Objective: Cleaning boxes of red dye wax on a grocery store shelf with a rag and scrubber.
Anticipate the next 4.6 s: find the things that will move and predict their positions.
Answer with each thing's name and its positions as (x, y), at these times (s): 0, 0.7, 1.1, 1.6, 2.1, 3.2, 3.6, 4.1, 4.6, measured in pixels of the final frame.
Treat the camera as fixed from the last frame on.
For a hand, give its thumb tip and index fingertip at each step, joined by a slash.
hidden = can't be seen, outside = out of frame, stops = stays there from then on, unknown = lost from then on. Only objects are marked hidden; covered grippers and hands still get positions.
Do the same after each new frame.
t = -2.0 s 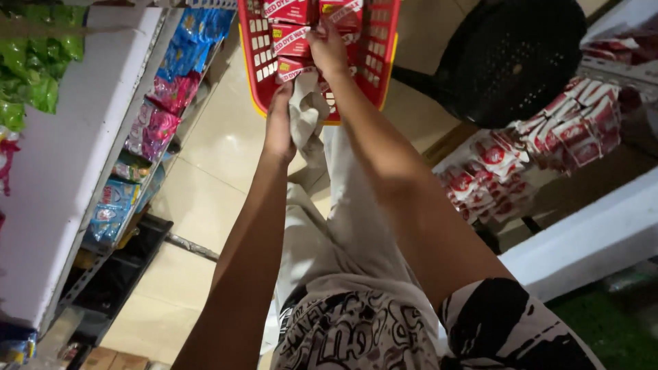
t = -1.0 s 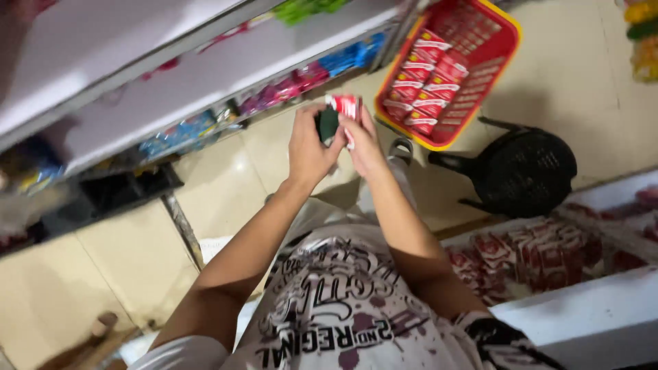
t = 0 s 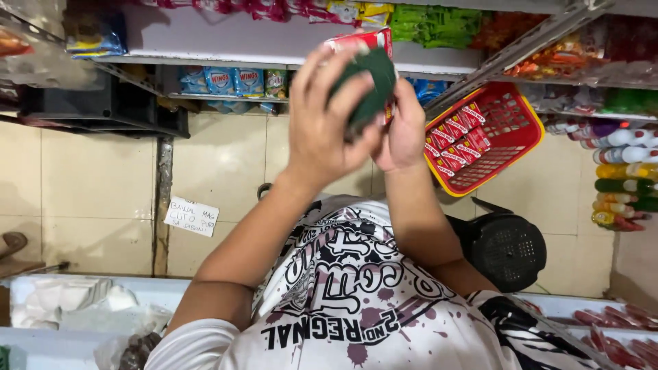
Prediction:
white rag and dark green scrubber: (362, 87) (370, 115) (355, 97) (348, 84) (349, 99) (347, 102) (350, 54) (360, 28) (367, 42)
red dye wax box: (365, 49) (371, 64) (380, 70) (384, 75) (382, 78) (382, 81) (384, 70) (386, 41) (397, 47)
left hand: (381, 116)/(367, 76) (388, 142)/(400, 109) (371, 123)/(378, 83) (372, 102)/(372, 73) (381, 112)/(379, 88) (376, 118)/(375, 93) (380, 66)/(378, 37) (386, 36)/(384, 9) (392, 53)/(392, 25)
right hand: (398, 78)/(373, 67) (411, 73)/(382, 67) (409, 73)/(379, 64) (409, 72)/(382, 57) (408, 82)/(387, 66) (412, 79)/(384, 55) (405, 59)/(384, 50) (407, 18)/(379, 7) (420, 22)/(392, 12)

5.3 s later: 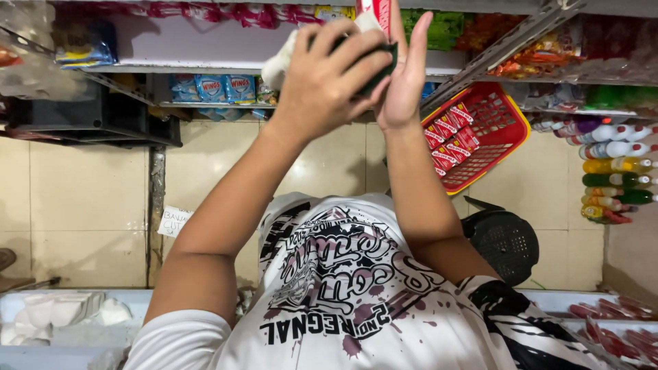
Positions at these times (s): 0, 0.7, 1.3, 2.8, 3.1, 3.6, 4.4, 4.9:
white rag and dark green scrubber: (355, 60) (325, 33) (334, 65) (346, 82) (317, 52) (336, 56) (344, 42) (337, 49)
red dye wax box: (376, 23) (357, 42) (379, 43) (349, 44) (358, 71) (368, 47) (369, 65) (361, 53)
left hand: (384, 72)/(386, 50) (347, 32)/(335, 2) (358, 69)/(352, 46) (368, 95)/(366, 63) (342, 64)/(341, 31) (366, 70)/(369, 48) (370, 47)/(374, 26) (364, 61)/(367, 38)
right hand: (429, 26)/outside (355, 59)/outside (409, 12)/(375, 10) (380, 37)/(348, 10) (377, 45)/(345, 17) (390, 30)/(353, 10) (386, 29)/(363, 17) (385, 23)/(343, 15)

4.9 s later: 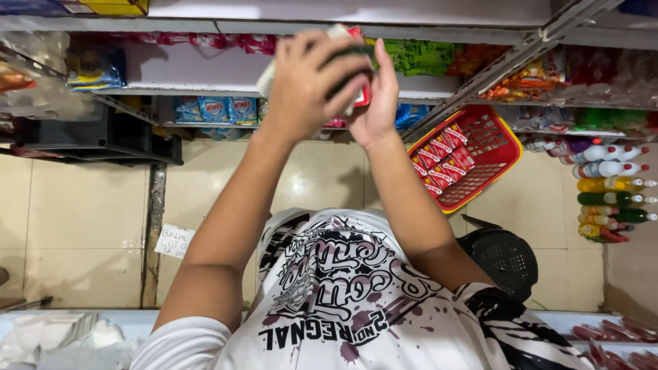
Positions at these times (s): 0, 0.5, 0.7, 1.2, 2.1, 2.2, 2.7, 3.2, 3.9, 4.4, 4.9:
white rag and dark green scrubber: (337, 70) (348, 95) (333, 59) (339, 72) (322, 74) (317, 87) (318, 85) (321, 98) (321, 97) (303, 80) (359, 125)
red dye wax box: (360, 74) (345, 56) (359, 89) (362, 97) (344, 96) (350, 57) (353, 51) (352, 84) (362, 89) (354, 82) (343, 73)
left hand: (363, 81)/(365, 60) (373, 112)/(376, 94) (359, 68)/(360, 45) (358, 81)/(361, 59) (359, 113)/(362, 92) (359, 107)/(361, 83) (359, 112)/(365, 93) (338, 103)/(345, 77) (346, 108)/(347, 83) (325, 79)/(318, 60) (383, 137)/(383, 122)
right hand: (381, 48)/(343, 40) (397, 49)/(342, 29) (401, 60)/(348, 33) (403, 63)/(350, 33) (401, 66)/(352, 31) (400, 68)/(352, 31) (408, 63)/(363, 19) (341, 134)/(359, 30) (334, 113)/(351, 37) (347, 96)/(375, 20) (405, 64)/(372, 37)

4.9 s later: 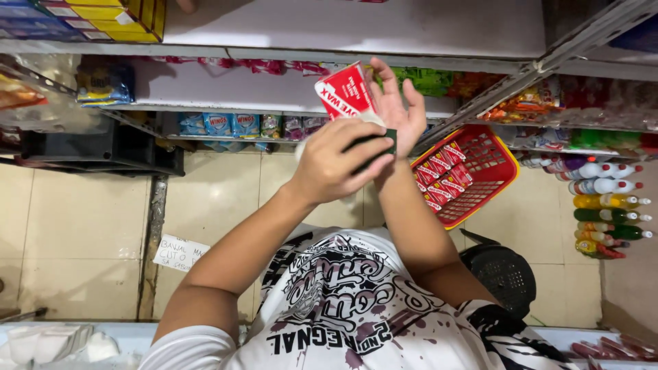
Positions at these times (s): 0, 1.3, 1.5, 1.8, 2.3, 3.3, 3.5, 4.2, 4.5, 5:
white rag and dark green scrubber: (364, 144) (346, 113) (332, 96) (347, 114) (341, 95) (342, 100) (340, 80) (349, 123) (344, 125) (344, 121)
red dye wax box: (347, 95) (356, 89) (361, 110) (361, 96) (361, 117) (363, 79) (359, 105) (365, 74) (354, 81) (370, 91)
left hand: (387, 155)/(387, 142) (376, 127)/(366, 94) (356, 94)/(355, 72) (373, 114)/(370, 89) (366, 99)/(364, 73) (369, 98)/(363, 79) (362, 76)/(357, 56) (369, 129)/(370, 110) (367, 126)/(365, 115) (367, 118)/(365, 102)
right hand: (407, 87)/(375, 61) (375, 93)/(354, 62) (384, 96)/(365, 79) (378, 92)/(351, 71) (388, 84)/(350, 67) (408, 86)/(366, 45) (396, 81)/(353, 50) (424, 58)/(370, 24) (374, 55)/(336, 67) (402, 72)/(366, 74)

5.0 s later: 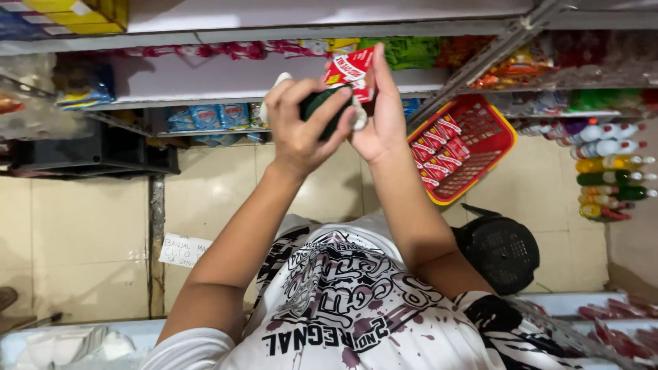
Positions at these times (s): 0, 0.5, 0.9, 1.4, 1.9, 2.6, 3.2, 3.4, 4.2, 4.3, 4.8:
white rag and dark green scrubber: (327, 111) (276, 93) (304, 92) (328, 96) (319, 125) (329, 137) (342, 119) (337, 128) (382, 182) (385, 182) (390, 178)
red dye wax box: (352, 75) (317, 80) (336, 66) (359, 87) (355, 96) (351, 78) outside outside hidden hidden hidden
left hand: (351, 105)/(346, 89) (300, 82)/(285, 63) (330, 93)/(319, 75) (348, 94)/(345, 79) (341, 127)/(328, 85) (366, 124)/(335, 48) (351, 107)/(338, 69) (349, 122)/(339, 87) (397, 164)/(398, 155) (399, 165)/(400, 157) (396, 172)/(394, 168)
right hand: (384, 52)/(346, 57) (344, 71)/(306, 85) (362, 83)/(330, 79) (372, 108)/(349, 101) (336, 124)/(346, 79) (357, 122)/(362, 74) outside outside (429, 171)/(426, 163) (432, 172)/(430, 165) (438, 156)/(443, 153)

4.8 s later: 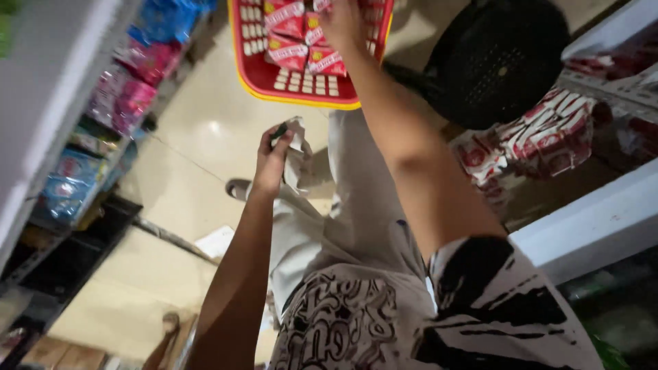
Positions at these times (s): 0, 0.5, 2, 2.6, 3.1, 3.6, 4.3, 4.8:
white rag and dark green scrubber: (292, 149) (294, 161) outside outside outside outside outside outside
left hand: (290, 139)/(288, 128) (290, 155)/(284, 145) outside outside outside outside outside outside
right hand: (336, 31)/(339, 21) (289, 15)/(294, 9) outside outside outside outside outside outside

